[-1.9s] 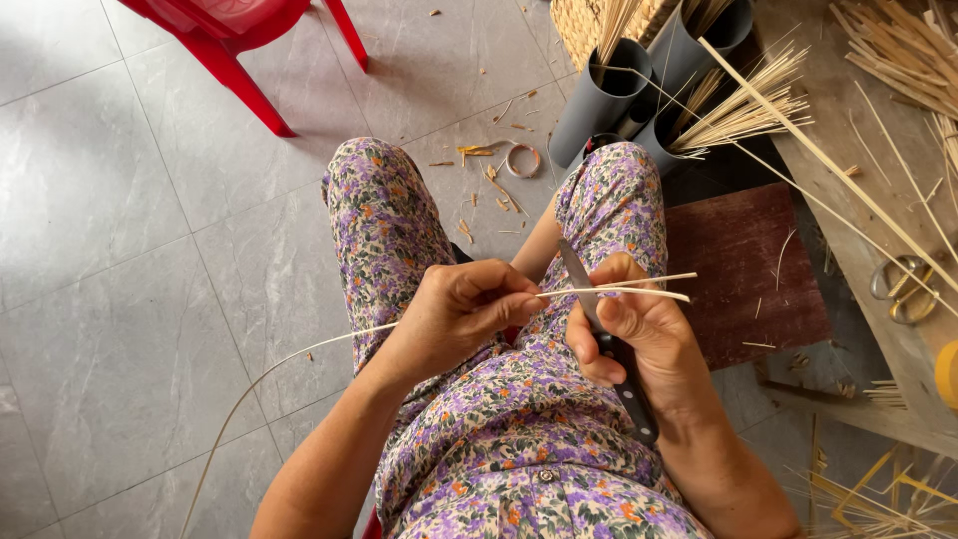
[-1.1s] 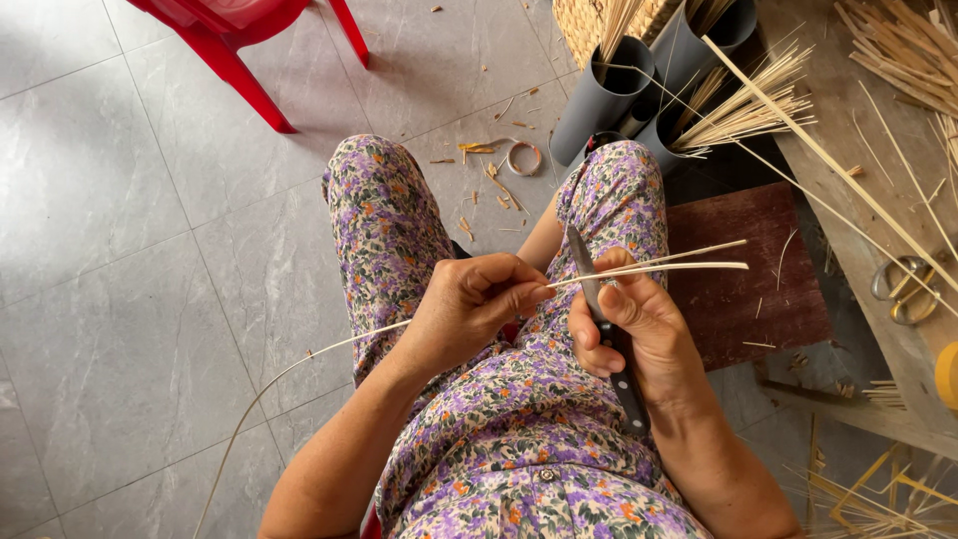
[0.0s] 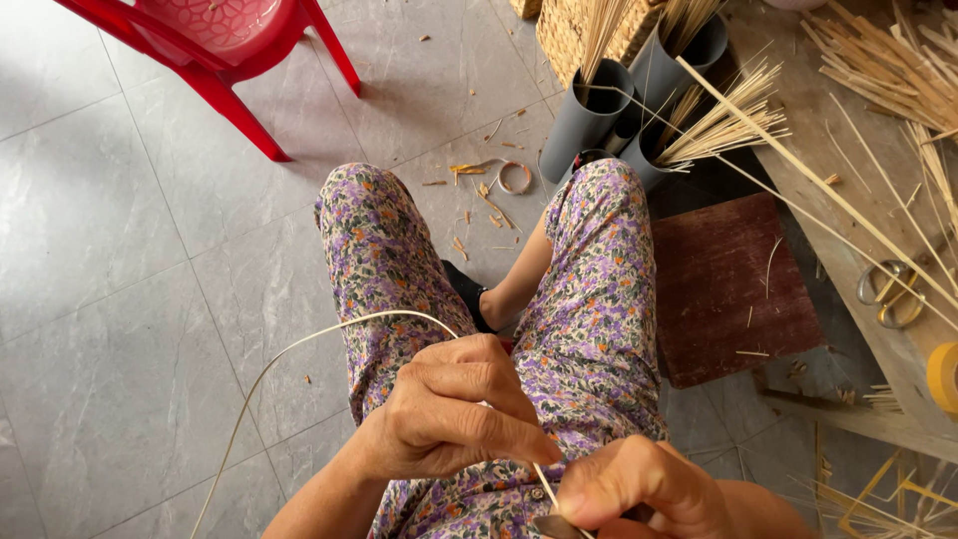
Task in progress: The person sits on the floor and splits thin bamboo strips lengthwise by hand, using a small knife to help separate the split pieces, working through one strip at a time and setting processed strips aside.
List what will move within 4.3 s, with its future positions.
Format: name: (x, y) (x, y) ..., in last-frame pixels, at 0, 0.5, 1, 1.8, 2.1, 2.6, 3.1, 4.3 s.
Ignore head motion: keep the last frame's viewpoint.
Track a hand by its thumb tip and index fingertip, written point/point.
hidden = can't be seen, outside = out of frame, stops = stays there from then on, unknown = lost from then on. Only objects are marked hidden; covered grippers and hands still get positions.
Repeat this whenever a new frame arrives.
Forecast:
small black-handled knife: (560, 527) (639, 532) (683, 423) (638, 444) (660, 415) (664, 384) (637, 414) (586, 357)
long thin bamboo strip: (404, 313) (370, 338) (399, 324) (429, 321) (501, 342) (510, 327) (515, 320) (494, 298)
left hand: (534, 448)/(550, 454) (542, 470)/(549, 439) (528, 414)/(529, 388) (529, 381)/(530, 361) (494, 343)/(508, 332) (505, 333)/(520, 319) (517, 326)/(523, 311) (480, 297)/(489, 289)
right hand: (596, 537)/(589, 524) (648, 522)/(647, 508) (716, 404)/(689, 387) (636, 432)/(584, 383) (675, 394)/(620, 366) (682, 358)/(630, 327) (631, 390)/(582, 323) (571, 329)/(534, 299)

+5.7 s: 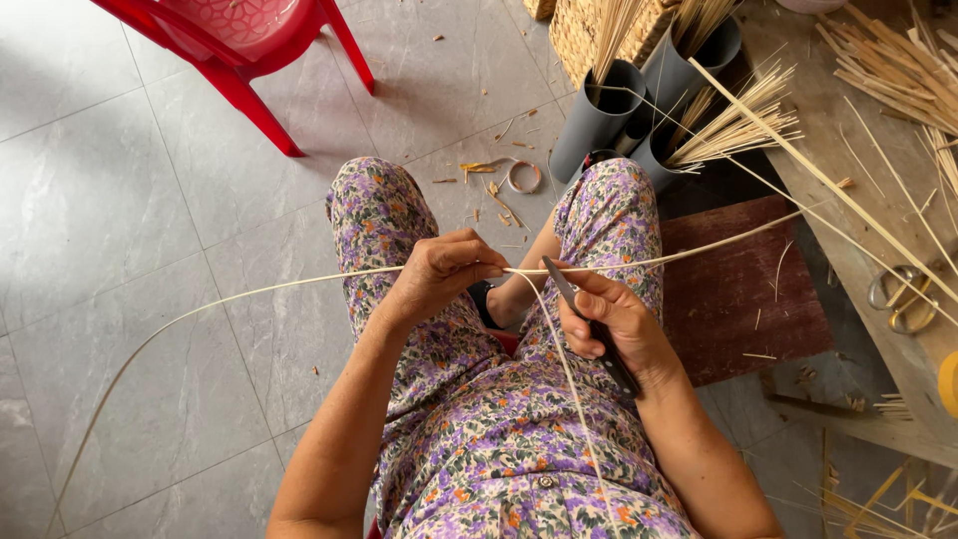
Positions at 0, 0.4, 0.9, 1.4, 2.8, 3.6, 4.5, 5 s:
small black-handled knife: (593, 326) (571, 322) (575, 326) (575, 320) (555, 322) (549, 324) (556, 318) (541, 332)
long thin bamboo strip: (506, 271) (511, 267) (526, 266) (514, 253) (531, 242) (542, 232) (539, 236) (546, 251)
left hand: (498, 271)/(500, 265) (504, 273)/(505, 265) (505, 265)/(504, 250) (569, 239)/(565, 234) (623, 197)/(619, 162) (626, 202)/(619, 166) (597, 219)/(590, 191) (606, 221)/(595, 214)
right hand: (581, 296)/(549, 268) (559, 287)/(528, 263) (564, 288)/(531, 269) (553, 271)/(524, 259) (534, 286)/(502, 260) (527, 285)/(495, 261) (533, 282)/(503, 259) (515, 297)/(488, 278)

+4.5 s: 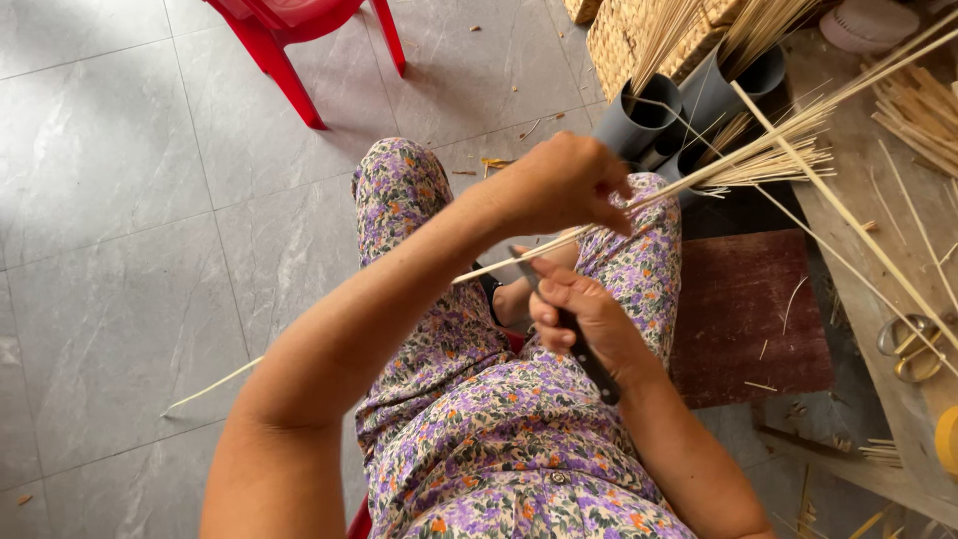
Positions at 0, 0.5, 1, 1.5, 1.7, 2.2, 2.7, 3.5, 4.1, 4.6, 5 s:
small black-handled knife: (567, 323) (550, 336) (575, 328) (554, 326) (569, 320) (542, 339) (575, 330) (577, 328) (559, 324) (535, 342) (572, 324)
long thin bamboo strip: (561, 240) (567, 255) (586, 235) (569, 233) (589, 229) (641, 209) (590, 225) (604, 219) (637, 218) (663, 169) (629, 201)
left hand: (623, 230)/(620, 201) (633, 233)/(622, 225) (581, 249)/(570, 242) (660, 185)/(649, 182) (587, 254)/(582, 229) (639, 227)/(618, 223) (570, 238)/(555, 243) (581, 239)/(560, 239) (616, 235)/(591, 229) (650, 185)/(630, 191) (578, 244)/(560, 246)
right hand: (549, 284)/(521, 258) (529, 297)/(503, 275) (558, 283)/(526, 259) (531, 286)/(503, 266) (550, 281)/(519, 258) (518, 293)/(493, 279) (559, 279)/(530, 262) (561, 275)/(539, 269) (540, 284)/(530, 297) (507, 294)/(494, 307) (551, 271)/(544, 286)

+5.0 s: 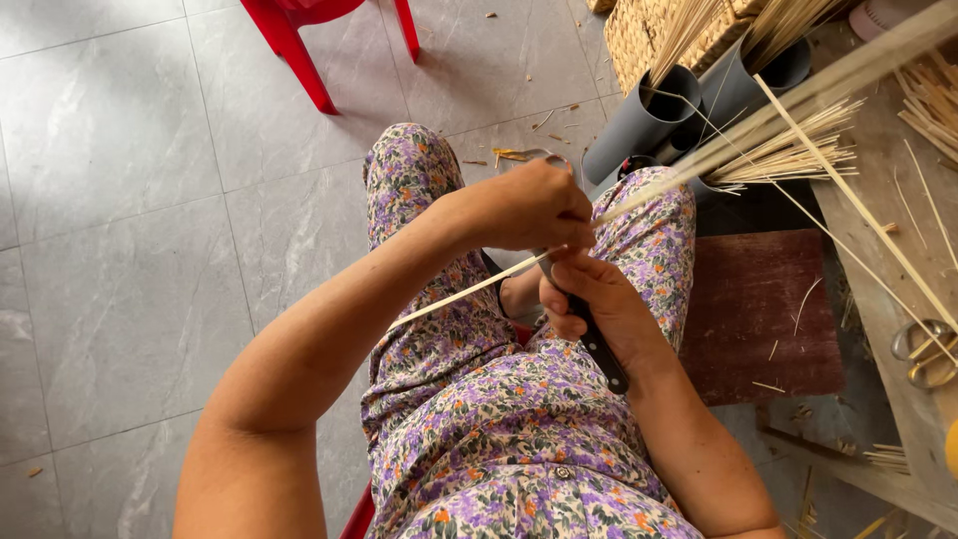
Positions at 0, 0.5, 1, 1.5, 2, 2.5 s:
small black-handled knife: (581, 317) (549, 324) (541, 334) (558, 322) (577, 339) (611, 317)
long thin bamboo strip: (644, 195) (668, 149) (680, 168) (688, 152) (662, 96) (583, 192)
left hand: (591, 237)/(571, 238) (655, 171)/(640, 176) (641, 205)/(615, 216) (598, 240)/(573, 251) (556, 217)/(548, 208) (466, 315)/(457, 310)
right hand: (562, 264)/(553, 279) (524, 280)/(498, 276) (516, 289)/(488, 273) (527, 276)/(529, 303) (554, 295)/(522, 292) (608, 269)/(576, 262)

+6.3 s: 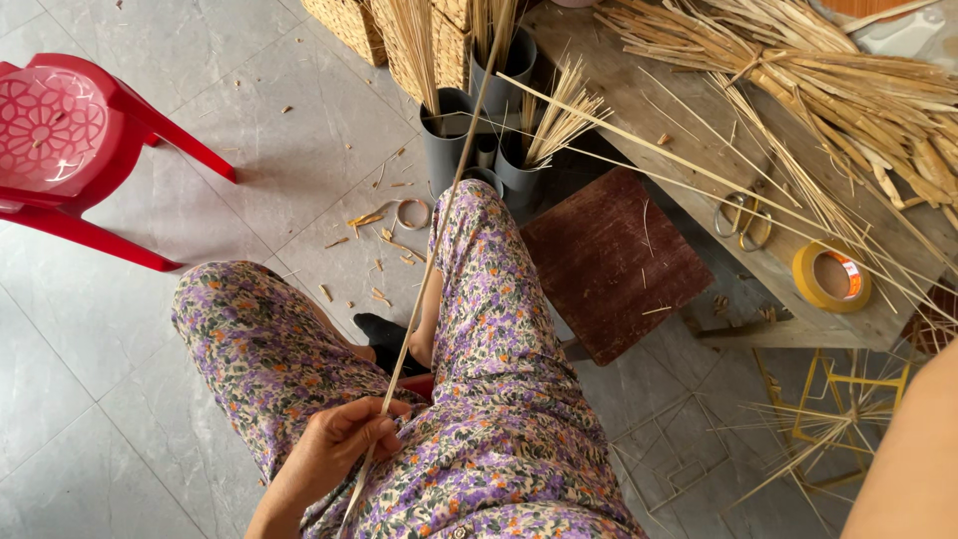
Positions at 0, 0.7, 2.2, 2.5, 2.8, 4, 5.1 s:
small black-handled knife: hidden (705, 239) (415, 309) (417, 314) (456, 335) (457, 390) (459, 388)
long thin bamboo strip: (434, 252) (457, 253) (345, 228) (319, 247) (274, 252) (287, 265) (283, 274)
left hand: (387, 419)/(404, 410) (397, 416)/(414, 407) (386, 381)/(392, 341) (406, 389)/(407, 365) (364, 341)/(353, 305) (409, 353)/(397, 322) (413, 356)/(396, 325)
right hand: (921, 213)/(917, 220) (697, 186)/(686, 190) (369, 287)/(369, 302) (375, 297)/(381, 315) (424, 298)/(421, 328) (437, 367)/(406, 316) (446, 362)/(416, 320)

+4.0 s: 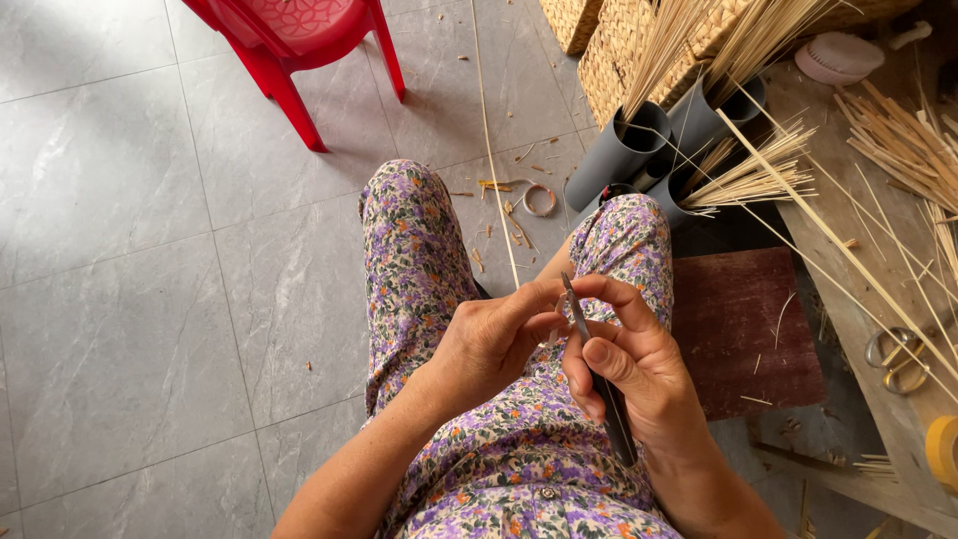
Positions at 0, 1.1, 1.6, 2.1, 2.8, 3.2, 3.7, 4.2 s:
small black-handled knife: (599, 371) (599, 371) (599, 370) (611, 361) (597, 351) (577, 346) (562, 335) (512, 325)
long thin bamboo strip: (498, 195) (493, 201) (491, 201) (468, 200) (454, 188) (452, 190) (450, 188) (520, 231)
left hand: (560, 319)/(567, 288) (562, 323)/(569, 290) (560, 327)/(575, 292) (560, 320)/(571, 303) (546, 320)/(559, 302) (540, 308)/(550, 287) (531, 298)/(542, 274) (478, 332)/(493, 361)
right hand: (596, 343)/(574, 286) (601, 343)/(582, 294) (599, 339)/(583, 301) (615, 332)/(594, 288) (603, 324)/(586, 294) (576, 320)/(561, 290) (556, 312)/(544, 287) (497, 334)/(508, 295)

